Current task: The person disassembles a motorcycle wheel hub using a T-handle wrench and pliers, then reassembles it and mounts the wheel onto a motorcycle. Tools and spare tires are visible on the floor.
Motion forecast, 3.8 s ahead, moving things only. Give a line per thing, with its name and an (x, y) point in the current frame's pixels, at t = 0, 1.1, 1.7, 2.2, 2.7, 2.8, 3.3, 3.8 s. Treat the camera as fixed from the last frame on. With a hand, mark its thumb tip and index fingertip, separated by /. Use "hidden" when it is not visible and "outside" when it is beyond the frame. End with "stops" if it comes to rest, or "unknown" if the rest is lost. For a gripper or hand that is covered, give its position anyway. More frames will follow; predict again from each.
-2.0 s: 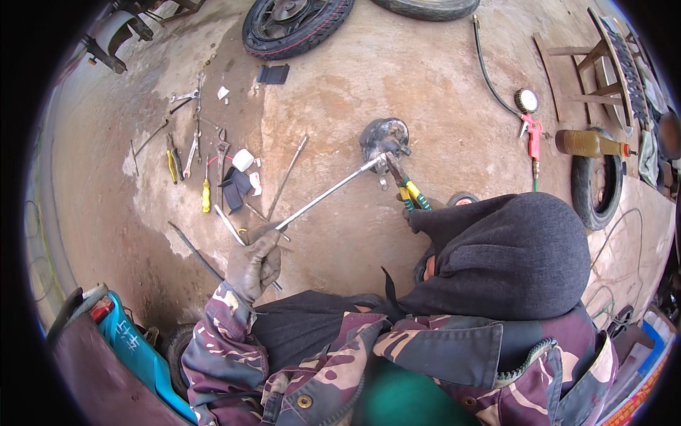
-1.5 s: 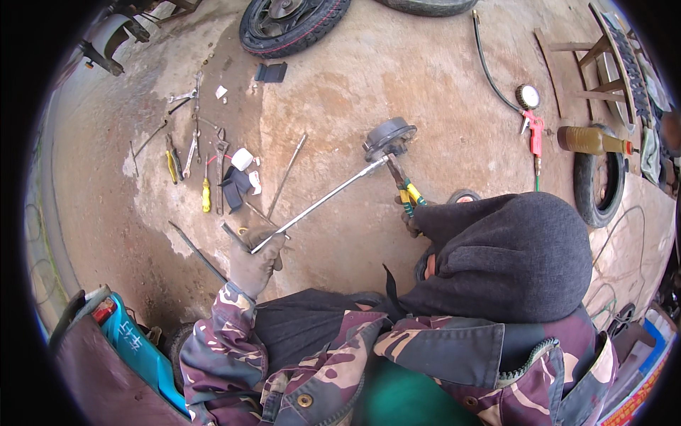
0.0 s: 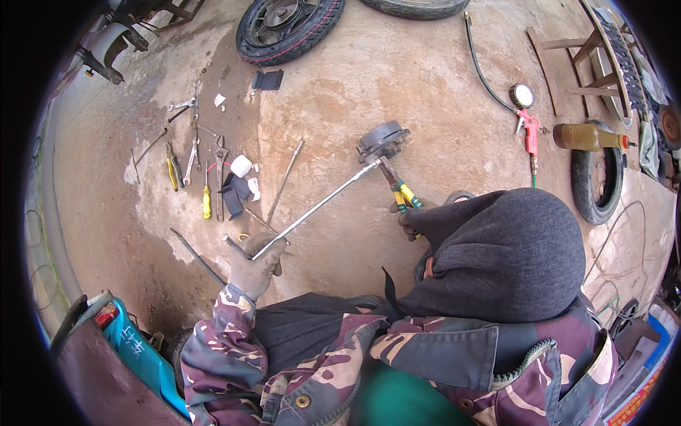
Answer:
silver T-handle socket wrench: (314, 209) (310, 208) (293, 199) (303, 197) (306, 199) (307, 202) (309, 208) (315, 211)
left hand: (282, 243)/(280, 244) (282, 236)/(280, 236) (236, 220)/(254, 229) (239, 212)/(262, 225) (240, 212)/(275, 229) (244, 217)/(279, 233) (282, 247)/(285, 238) (287, 250)/(288, 240)

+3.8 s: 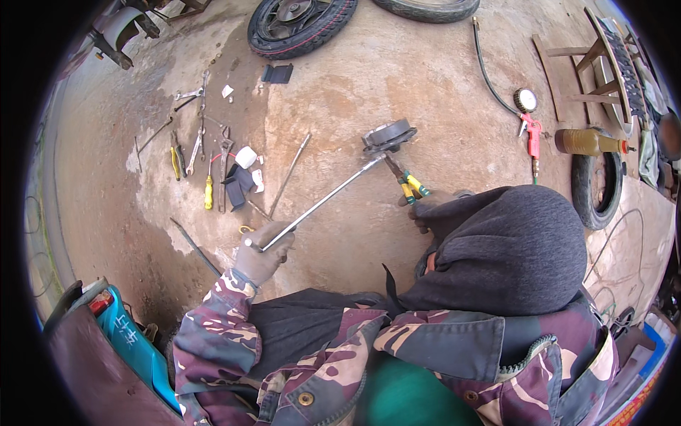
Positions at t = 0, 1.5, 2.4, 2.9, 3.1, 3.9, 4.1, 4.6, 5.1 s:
silver T-handle socket wrench: (319, 203) (309, 171) (291, 167) (292, 165) (288, 166) (287, 162) (276, 179) (275, 192) (279, 192)
green and yellow pliers: (404, 179) (439, 121) stops
round metal drum brake hub plate: (389, 136) (375, 121) (362, 111) (363, 114) (364, 114) (363, 111) (355, 127) stops
left hand: (290, 241)/(291, 231) (266, 200)/(278, 211) (251, 180)/(270, 190) (237, 184)/(260, 189) (235, 181)/(259, 189) (234, 178)/(260, 185) (233, 179)/(259, 184) (264, 191)/(276, 197) (268, 194)/(275, 198)
right hand: (411, 212)/(402, 204) (384, 156)/(399, 94) (366, 141)/(364, 84) (363, 151)/(371, 88) (364, 149)/(379, 93) (370, 145)/(376, 95) (373, 157)/(368, 111) (374, 156)/(359, 111) (376, 149)/(360, 114)

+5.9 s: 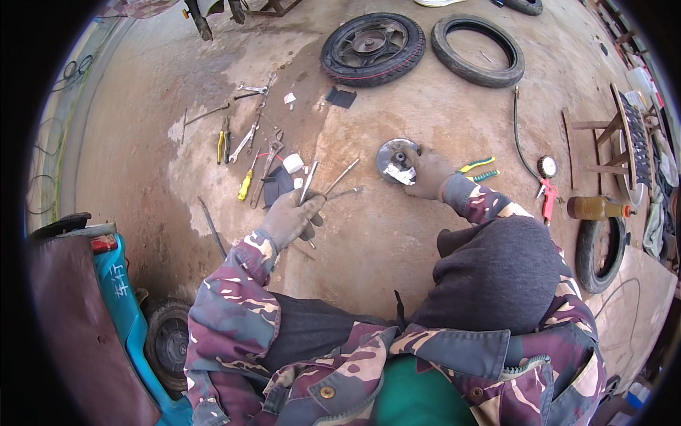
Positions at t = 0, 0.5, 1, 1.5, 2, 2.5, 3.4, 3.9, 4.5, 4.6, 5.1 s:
silver T-handle socket wrench: (326, 198) (327, 202) (324, 203) (323, 202) (320, 206) (321, 208) (307, 202) (312, 206) (311, 208) (312, 206) (306, 204)
left hand: (320, 199)/(321, 202) (326, 204)/(325, 205) (316, 204)/(318, 206) (314, 207)/(316, 206) (316, 214)/(311, 218) (307, 211)/(311, 214) (292, 200)/(298, 206) (302, 202)/(308, 207) (314, 207)/(314, 209) (313, 208)/(314, 209) (301, 204)/(305, 206)
right hand: (410, 187)/(408, 150) (414, 167)/(406, 172) (413, 189)/(413, 145) (407, 198)/(415, 155) (412, 197)/(419, 158) (413, 201)/(417, 173) (413, 201)/(415, 176) (414, 202)/(415, 181) (419, 199)/(421, 179) (418, 199)/(420, 180) (411, 196)/(422, 157)

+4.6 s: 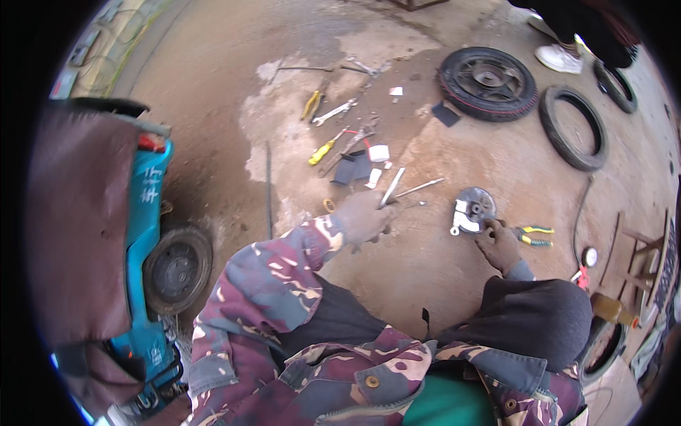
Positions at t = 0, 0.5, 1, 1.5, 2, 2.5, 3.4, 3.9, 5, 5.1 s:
silver T-handle socket wrench: (394, 206) (391, 201) (393, 196) (362, 164) (374, 170) (374, 173) (382, 180) (381, 184) (382, 191) (382, 191)
round metal drum brake hub plate: (475, 210) (475, 209) (472, 207) (472, 205) (479, 208) (476, 208) (470, 207) (469, 187) (485, 184) (486, 186)
left hand: (397, 208)/(392, 209) (388, 200)/(386, 202) (388, 190)/(384, 192) (347, 157)/(348, 162) (363, 162)/(365, 167) (368, 167)/(363, 171) (373, 174)/(368, 177) (377, 176)/(371, 181) (380, 183)/(371, 193) (380, 183)/(371, 193)
right hand: (478, 239)/(486, 222) (475, 234)/(499, 203) (457, 236)/(470, 201) (454, 229)/(473, 189) (471, 236)/(493, 198) (474, 237)/(492, 208) (477, 221)/(481, 211) (498, 202)/(466, 201) (518, 226)/(476, 187) (513, 230)/(476, 187)

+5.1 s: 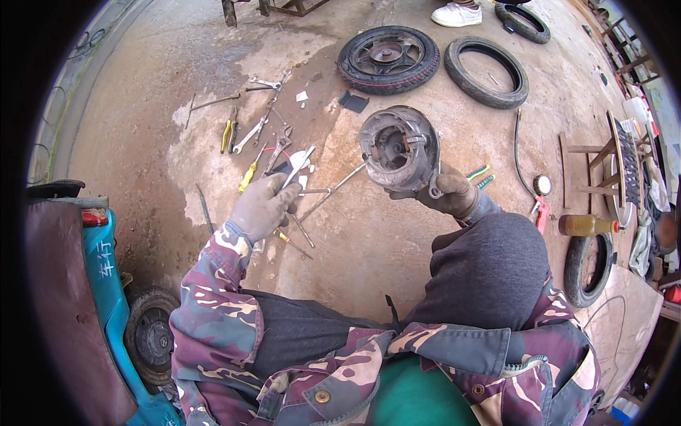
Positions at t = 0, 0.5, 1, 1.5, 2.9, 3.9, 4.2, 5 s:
silver T-handle socket wrench: (302, 192) (302, 193) (297, 192) (294, 191) (209, 218) (232, 233) (228, 246) (218, 185)
round metal drum brake hub plate: (399, 149) (396, 146) (386, 148) (372, 165) (270, 142) (276, 193) (271, 191) (269, 193)
left hand: (297, 185)/(293, 198) (297, 186)/(292, 199) (299, 187)/(296, 194) (301, 194)/(295, 198) (205, 221)/(217, 219) (230, 236)/(238, 245) (213, 252)/(223, 262) (203, 185)/(213, 193)
right hand: (440, 180)/(392, 155) (428, 185)/(392, 155) (423, 174)/(393, 163) (402, 166)/(384, 180) (292, 136)/(308, 136) (301, 213)/(284, 187) (296, 197)/(282, 175) (373, 187)/(365, 176)

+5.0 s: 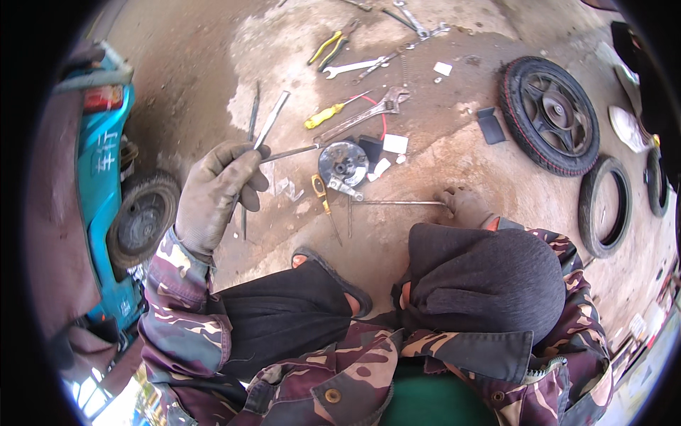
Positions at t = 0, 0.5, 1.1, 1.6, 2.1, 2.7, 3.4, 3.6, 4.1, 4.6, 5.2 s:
silver T-handle socket wrench: (277, 157) (271, 135) (261, 141) (267, 141) (265, 142) (265, 136) (397, 152) (426, 174) (355, 120) (374, 110) (380, 93)
round metal drum brake hub plate: (344, 166) (344, 166) (344, 166) (344, 166) (344, 166) (344, 166) (344, 166) (344, 166) (344, 166) (341, 151) (378, 139)
tarnished T-handle socket wrench: (397, 202) (399, 208) (405, 211) (411, 176) (429, 167) (476, 156) (487, 157) stops
left hand: (254, 154)/(265, 158) (260, 128)/(269, 132) (247, 133)/(256, 138) (248, 132)/(256, 136) (252, 133)/(258, 139) (249, 130)/(257, 137) (407, 158)/(402, 135) (427, 192)/(423, 164) (358, 190)/(352, 193) (341, 177)/(336, 174) (331, 117)/(355, 119)
right hand: (439, 220)/(439, 199) (450, 219)/(449, 210) (439, 196)/(433, 186) (414, 177)/(414, 166) (413, 179)/(412, 174) (460, 156)/(455, 165) (414, 143)/(390, 138) (419, 157)/(408, 135) (379, 145)/(364, 138) (385, 135)/(377, 128) (411, 140)/(402, 120)

